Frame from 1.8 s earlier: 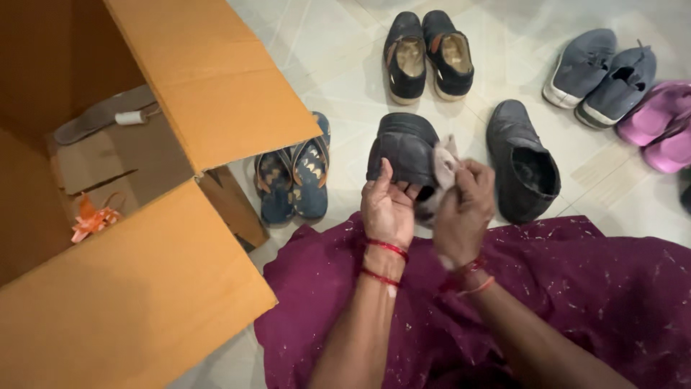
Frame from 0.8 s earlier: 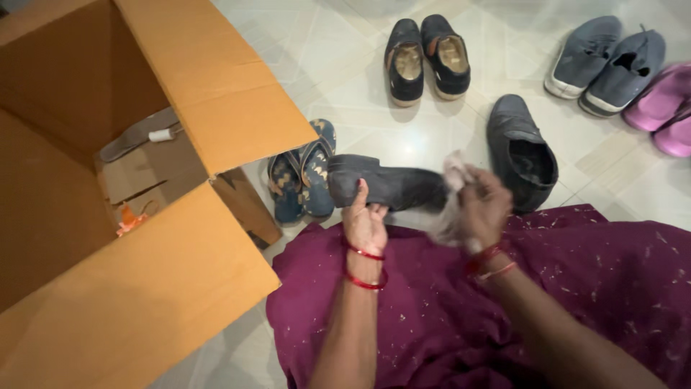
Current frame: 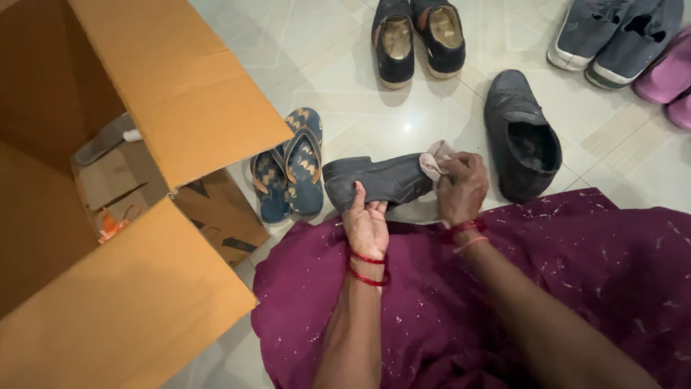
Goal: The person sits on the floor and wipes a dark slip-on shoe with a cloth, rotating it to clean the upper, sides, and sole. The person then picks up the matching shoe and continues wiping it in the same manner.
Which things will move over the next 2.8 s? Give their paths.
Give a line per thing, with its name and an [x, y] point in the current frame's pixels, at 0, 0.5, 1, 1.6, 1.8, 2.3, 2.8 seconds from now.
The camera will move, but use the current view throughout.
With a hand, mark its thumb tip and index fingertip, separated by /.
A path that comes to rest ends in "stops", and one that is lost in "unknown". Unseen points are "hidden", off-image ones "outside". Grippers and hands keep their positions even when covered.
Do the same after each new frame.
dark slip-on shoe: [387, 180] [394, 180] [399, 181] [398, 177] [396, 152] [408, 156] [393, 160]
pale wiping cloth: [434, 164] [463, 165] [471, 178] [459, 190] [477, 196] [485, 190] [418, 112]
left hand: [356, 187]/[358, 176] [355, 187]/[360, 184] [353, 187]/[356, 180] [350, 185]/[358, 178] [372, 149]/[373, 146] [417, 194]/[411, 199] [393, 179]/[370, 157]
right hand: [442, 171]/[438, 157] [468, 170]/[465, 156] [472, 175]/[477, 159] [471, 187]/[480, 175] [486, 188]/[495, 180] [490, 176]/[497, 170] [423, 101]/[420, 89]

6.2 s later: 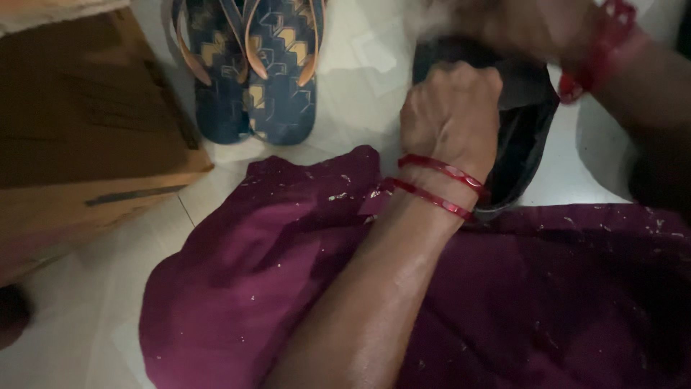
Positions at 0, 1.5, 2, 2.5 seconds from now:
dark slip-on shoe: [499, 86] [495, 77] [482, 79] [520, 58]
pale wiping cloth: [437, 15] hidden [569, 54] [519, 139]
left hand: [471, 90]/[474, 95] [472, 85]/[483, 87] [457, 69]/[448, 76] [480, 72]/[471, 17]

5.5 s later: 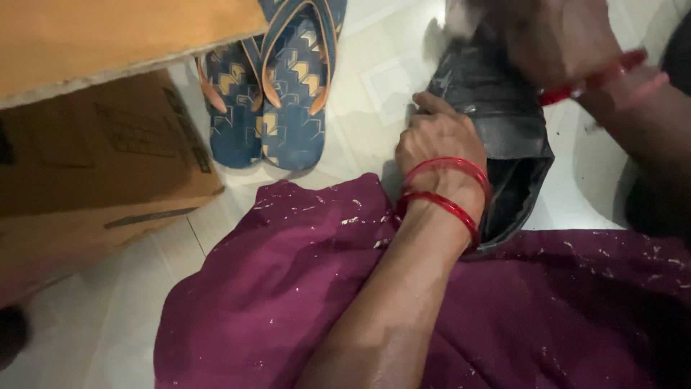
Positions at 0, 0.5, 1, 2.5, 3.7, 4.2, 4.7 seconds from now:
dark slip-on shoe: [491, 124] [488, 128] [495, 100] [460, 109] [464, 116] stops
pale wiping cloth: [462, 17] [495, 15] [622, 123] [496, 69] [505, 73] [494, 66] [501, 47]
left hand: [454, 114]/[414, 99] [452, 116]/[410, 99] [501, 154]/[472, 135] [458, 93]/[472, 102] [458, 92]/[486, 113] [456, 88]/[496, 125] [460, 87]/[493, 137]
right hand: [491, 36]/[473, 21] [519, 32]/[516, 18] [629, 92]/[610, 93] [525, 84]/[498, 81] [537, 82]/[520, 74] [522, 71]/[518, 65] [531, 60]/[530, 47]

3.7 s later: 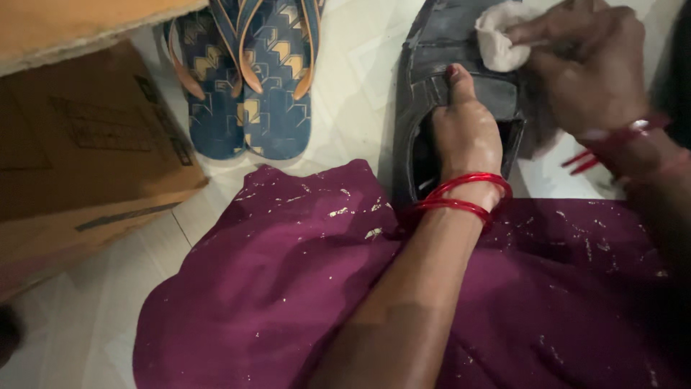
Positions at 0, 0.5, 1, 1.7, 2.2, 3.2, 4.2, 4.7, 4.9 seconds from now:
dark slip-on shoe: [459, 89] [457, 90] [460, 86] [455, 83] [460, 80] [473, 58] [535, 79] [526, 47] [528, 47]
pale wiping cloth: [503, 38] [491, 31] [498, 10] [491, 14] [530, 34] [527, 126] [527, 219] [559, 170] [529, 125]
left hand: [451, 62]/[483, 85] [449, 58]/[494, 97] [454, 56]/[492, 111] [453, 62]/[484, 84] [458, 64]/[493, 109] [458, 49]/[493, 65] [525, 124]/[527, 127] [510, 63]/[491, 110] [505, 63]/[488, 115]
right hand: [539, 46]/[520, 38] [523, 35]/[518, 28] [531, 23]/[530, 7] [530, 24]/[519, 13] outside [543, 155]/[539, 130] [552, 187]/[537, 191] [590, 198]/[602, 171] [554, 120]/[559, 108]

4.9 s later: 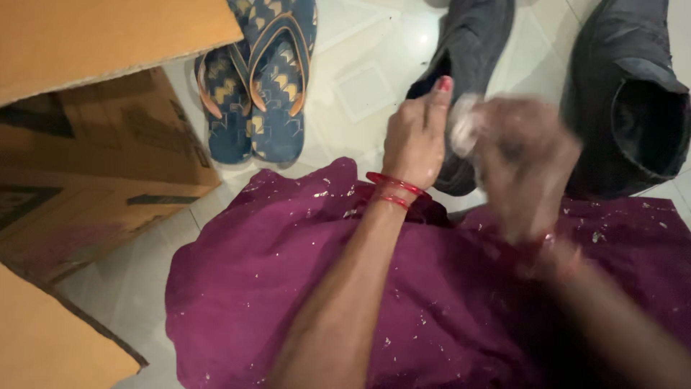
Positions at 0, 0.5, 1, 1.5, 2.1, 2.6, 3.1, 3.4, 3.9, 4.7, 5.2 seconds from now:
dark slip-on shoe: [466, 73] [469, 77] [472, 80] [490, 74] [517, 86] [512, 88] [471, 106] [451, 114] [467, 70] [443, 104] [441, 102]
pale wiping cloth: [465, 124] [447, 156] [457, 182] [521, 176] [605, 126] [614, 114] [546, 121] [518, 109] [440, 230] [429, 75] [424, 77]
left hand: [448, 83]/[446, 123] [442, 82]/[442, 103] [452, 76]/[451, 92] [511, 110]/[513, 111] [540, 122]/[563, 136] [510, 129]/[536, 142] [390, 123]/[422, 97] [379, 123]/[397, 97] [541, 128]/[492, 140] [463, 130]/[445, 132] [420, 105]/[432, 126]
right hand: [481, 121]/[483, 113] [458, 151]/[458, 138] [464, 200]/[454, 194] [544, 172]/[549, 168] [565, 136]/[569, 135] [602, 123]/[611, 114] [549, 119]/[561, 97] [536, 120]/[539, 100] [474, 240]/[456, 225] [459, 65]/[444, 53] [433, 71]/[417, 73]

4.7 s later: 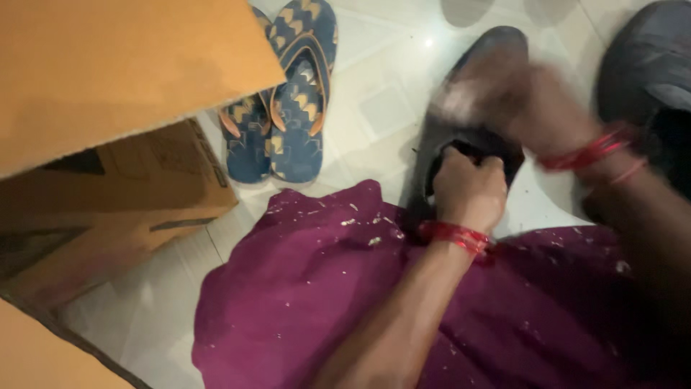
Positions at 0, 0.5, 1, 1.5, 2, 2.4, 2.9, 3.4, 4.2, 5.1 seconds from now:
dark slip-on shoe: [471, 128] [466, 123] [454, 149] [452, 147] [450, 143] [452, 148] [451, 140] [456, 143] [492, 144] [514, 85]
pale wiping cloth: [459, 99] [449, 97] [443, 101] [472, 111] [509, 79] [518, 85] [526, 73] [526, 52] [608, 114] [582, 109]
left hand: [493, 157]/[471, 156] [445, 127]/[455, 146] [422, 123]/[435, 133] [421, 125]/[438, 159] [428, 122]/[443, 140] [433, 130]/[442, 157] [436, 131]/[442, 150] [439, 125]/[444, 139] [517, 133]/[478, 144] [492, 51]/[508, 24]
right hand: [493, 90]/[476, 77] [458, 91]/[442, 93] [458, 101]/[437, 87] [501, 126]/[480, 107] [520, 94]/[512, 75] [538, 94]/[525, 79] [538, 94]/[538, 64] [550, 80]/[530, 55] [618, 116]/[616, 102] [619, 122]/[593, 91]

